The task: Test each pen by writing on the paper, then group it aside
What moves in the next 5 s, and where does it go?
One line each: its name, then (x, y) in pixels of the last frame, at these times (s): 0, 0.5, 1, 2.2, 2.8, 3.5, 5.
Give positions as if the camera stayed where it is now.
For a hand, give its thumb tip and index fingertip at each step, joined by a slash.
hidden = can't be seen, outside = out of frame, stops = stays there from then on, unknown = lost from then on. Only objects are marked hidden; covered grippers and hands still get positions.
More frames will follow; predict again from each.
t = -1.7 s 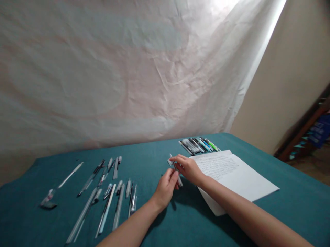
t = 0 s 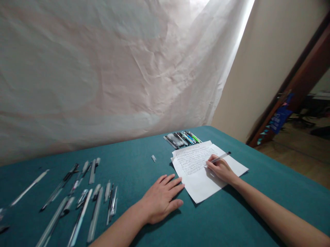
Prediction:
clear pen with black end: (218, 159) (219, 160) (218, 159) (220, 158) (155, 161) (161, 171) (164, 182)
translucent pen cap: (154, 158) (154, 158) (154, 158) (154, 158) hidden hidden (151, 168)
right hand: (209, 163)/(210, 166) (209, 163)/(210, 166) (209, 163)/(210, 167) (206, 159)/(205, 161) (151, 161)/(148, 157) (154, 169)/(152, 161) (155, 177)/(154, 179)

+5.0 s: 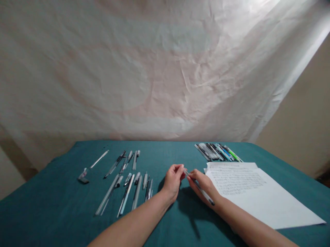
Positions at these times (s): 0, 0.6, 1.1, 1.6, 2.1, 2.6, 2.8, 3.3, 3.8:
clear pen with black end: (200, 188) (199, 187) (190, 170) (196, 160) (202, 152) (200, 153) stops
translucent pen cap: (185, 170) (185, 170) (174, 165) (182, 155) (196, 146) hidden hidden hidden hidden
left hand: (183, 166)/(184, 167) (184, 166)/(183, 166) (176, 163)/(173, 163) (175, 163)/(176, 163) (179, 164)/(181, 167) (180, 164)/(182, 169) (181, 163)/(183, 168) (153, 153)/(152, 152) unknown
right hand: (190, 179)/(189, 181) (189, 178)/(187, 179) (195, 171)/(194, 171) (206, 163)/(205, 165) (209, 155)/(211, 158) unknown

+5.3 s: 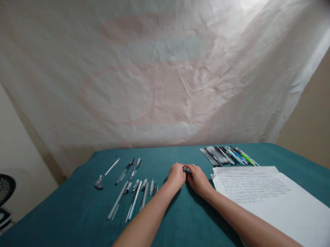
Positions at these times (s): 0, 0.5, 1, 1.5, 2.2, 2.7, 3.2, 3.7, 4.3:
clear pen barrel: hidden (183, 172) (181, 170) (178, 161) (148, 154) (153, 154) (164, 158) (170, 165) (170, 166)
thin black ink refill: hidden hidden hidden (183, 161) (175, 166) (175, 166) (177, 162) (173, 165) (173, 166)
left hand: (184, 172)/(186, 170) (183, 176)/(182, 177) (181, 177)/(180, 180) (184, 163)/(185, 168) (148, 151)/(150, 149) (152, 151)/(155, 150) (165, 155)/(168, 156) (168, 163)/(172, 163) (169, 163)/(173, 164)
right hand: (190, 175)/(184, 167) (189, 175)/(187, 172) (188, 174)/(187, 171) (183, 172)/(185, 177) (185, 173)/(183, 174) (185, 173)/(183, 174) (189, 167)/(187, 167) (187, 174)/(182, 173) (186, 176)/(183, 176)

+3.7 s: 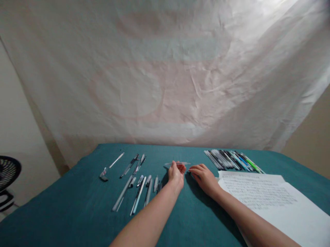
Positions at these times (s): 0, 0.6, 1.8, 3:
left hand: (173, 161)/(178, 162) (174, 161)/(179, 163) (179, 160)/(182, 163) (180, 160)/(183, 163)
right hand: (193, 173)/(188, 173) (191, 176)/(188, 176) (195, 170)/(193, 167) (195, 169)/(194, 167)

